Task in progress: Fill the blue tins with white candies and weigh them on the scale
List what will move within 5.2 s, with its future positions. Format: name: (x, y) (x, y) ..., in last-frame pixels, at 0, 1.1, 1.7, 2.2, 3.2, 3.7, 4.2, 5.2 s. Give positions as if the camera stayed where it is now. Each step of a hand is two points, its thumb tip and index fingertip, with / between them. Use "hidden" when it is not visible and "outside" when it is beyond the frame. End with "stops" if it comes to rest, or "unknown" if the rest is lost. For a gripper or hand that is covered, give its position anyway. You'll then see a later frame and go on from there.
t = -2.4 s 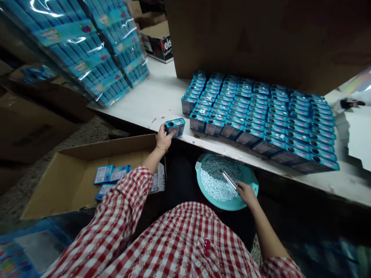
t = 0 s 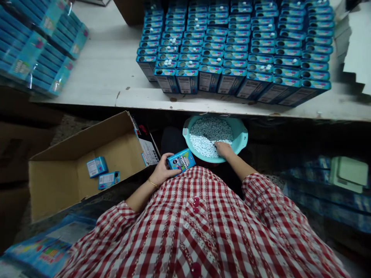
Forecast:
metal scoop: (211, 141) (221, 134) (218, 130) (215, 131) (216, 137) (207, 142) (216, 134) (206, 141)
blue candy tin: (181, 161) (200, 131) (204, 130) (204, 136) (198, 138) (187, 133) (203, 134) (191, 128)
left hand: (181, 170)/(175, 156) (201, 136)/(202, 127) (202, 135)/(203, 128) (207, 136)/(202, 124) (198, 140)/(195, 131) (187, 134)/(182, 127) (204, 138)/(203, 129) (192, 133)/(187, 126)
right hand: (218, 148)/(215, 147) (232, 138)/(228, 139) (226, 130)/(223, 132) (220, 139)/(218, 138) (222, 141)/(219, 140) (215, 145)/(210, 143) (232, 134)/(225, 135) (212, 146)/(207, 144)

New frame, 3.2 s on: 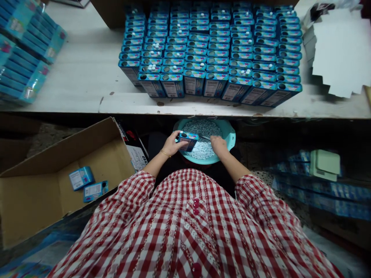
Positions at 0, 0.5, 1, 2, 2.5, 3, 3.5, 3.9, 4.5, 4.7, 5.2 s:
metal scoop: (206, 138) (197, 144) (204, 136) (196, 144) (204, 136) (197, 133) (196, 145) (204, 140) (196, 135) (210, 134) (199, 146)
blue candy tin: (188, 141) (176, 137) (192, 137) (180, 131) (185, 133) (187, 135) (177, 134) (181, 133) (187, 137) (185, 136) (179, 136)
left hand: (187, 143)/(183, 134) (176, 138)/(171, 131) (193, 140)/(192, 132) (181, 137)/(176, 130) (186, 137)/(182, 130) (188, 139)/(188, 132) (180, 138)/(174, 132) (182, 137)/(178, 130) (188, 140)/(187, 133) (185, 141)/(182, 133) (181, 140)/(176, 133)
right hand: (212, 143)/(209, 142) (205, 147)/(200, 145) (219, 136)/(213, 137) (203, 147)/(198, 146) (215, 140)/(208, 138) (210, 132)/(208, 132) (205, 149)/(200, 147) (214, 143)/(207, 140) (211, 135)/(208, 137) (222, 136)/(214, 134) (209, 150)/(204, 147)

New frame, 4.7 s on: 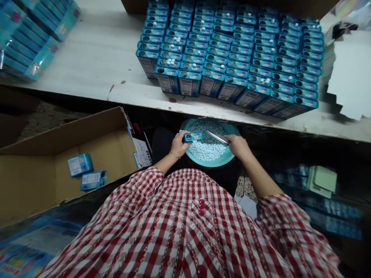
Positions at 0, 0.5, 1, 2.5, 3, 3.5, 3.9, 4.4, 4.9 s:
metal scoop: (217, 137) (204, 148) (207, 142) (214, 149) (212, 143) (207, 146) (208, 145) (216, 139) (201, 149)
blue candy tin: (193, 137) (187, 136) (195, 140) (148, 71) stops
blue candy tin: (80, 164) (80, 164) (80, 164) (80, 164) (75, 164) (78, 147) (115, 139) (174, 143) (180, 141)
left hand: (192, 141)/(190, 133) (188, 140)/(184, 132) (193, 142)/(194, 135) (145, 79)/(136, 64) (79, 155)/(58, 154) (86, 148)/(75, 143) (100, 149)/(133, 135) (175, 148)/(171, 138) (181, 141)/(177, 136)
right hand: (229, 141)/(222, 137) (213, 153)/(208, 149) (221, 145)/(214, 145) (221, 154)/(217, 152) (216, 148)/(214, 147) (212, 151)/(211, 149) (215, 150)/(213, 148) (225, 146)/(221, 141) (210, 153)/(204, 152)

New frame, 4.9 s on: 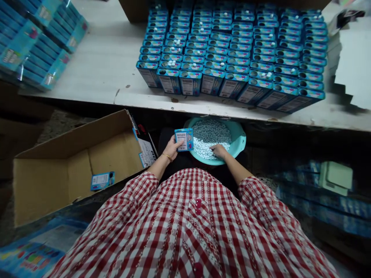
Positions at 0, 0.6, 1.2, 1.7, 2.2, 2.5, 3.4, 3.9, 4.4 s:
metal scoop: (205, 148) (217, 135) (212, 134) (222, 136) (206, 146) (217, 137) (212, 140) (209, 145) (210, 135)
blue candy tin: (184, 140) (197, 132) (200, 135) (194, 131) (191, 127) (197, 131) (194, 132) (192, 128) (197, 135)
left hand: (185, 139)/(181, 135) (198, 137)/(197, 129) (200, 140)/(201, 132) (194, 137)/(190, 129) (191, 133)/(186, 127) (195, 136)/(193, 128) (193, 137)/(189, 130) (192, 134)/(187, 128) (196, 139)/(196, 131)
right hand: (214, 151)/(208, 151) (229, 140)/(221, 138) (223, 132)/(221, 132) (231, 139)/(226, 136) (216, 150)/(211, 148) (228, 141)/(220, 139) (221, 144)/(217, 143) (219, 149)/(214, 148) (225, 134)/(219, 135)

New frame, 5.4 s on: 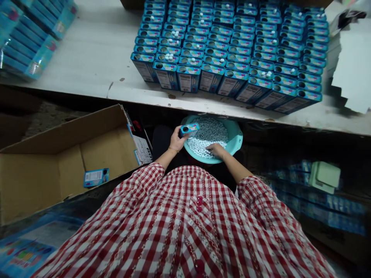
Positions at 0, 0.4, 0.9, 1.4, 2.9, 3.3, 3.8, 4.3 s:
metal scoop: (202, 148) (212, 138) (206, 133) (219, 137) (212, 143) (206, 138) (207, 141) (206, 143)
blue candy tin: (189, 130) (191, 131) (194, 133) (184, 131) (143, 75) stops
blue candy tin: (96, 177) (96, 177) (96, 177) (96, 177) (86, 181) (133, 140) (182, 134) (199, 135)
left hand: (189, 135)/(184, 128) (189, 136)/(186, 128) (193, 138)/(193, 130) (183, 134)/(180, 126) (101, 164)/(90, 164) (131, 141)/(126, 133) (183, 137)/(180, 129) (199, 139)/(200, 131)
right hand: (210, 151)/(205, 150) (221, 142)/(215, 139) (219, 133)/(215, 135) (231, 141)/(223, 138) (218, 147)/(216, 144) (215, 145)/(212, 146) (215, 146)/(210, 144) unknown

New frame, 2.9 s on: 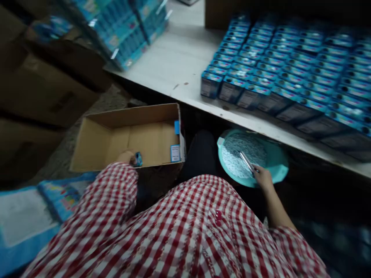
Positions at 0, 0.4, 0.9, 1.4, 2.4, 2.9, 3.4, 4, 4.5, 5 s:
metal scoop: (248, 163) (242, 157) (244, 160) (241, 161) (237, 163) (256, 156) (261, 155) (250, 156) (240, 162) (255, 155)
blue candy tin: (137, 159) (194, 140) (231, 147) (245, 153) (238, 144) (242, 149) (243, 150) (240, 145) (238, 142) (244, 150)
left hand: (148, 148)/(140, 146) (185, 139)/(181, 130) (227, 150)/(225, 140) (239, 156)/(243, 148) (233, 149)/(230, 140) (238, 153)/(239, 145) (238, 153)/(240, 146) (235, 149)/(232, 141) (234, 147)/(230, 139) (239, 153)/(241, 146)

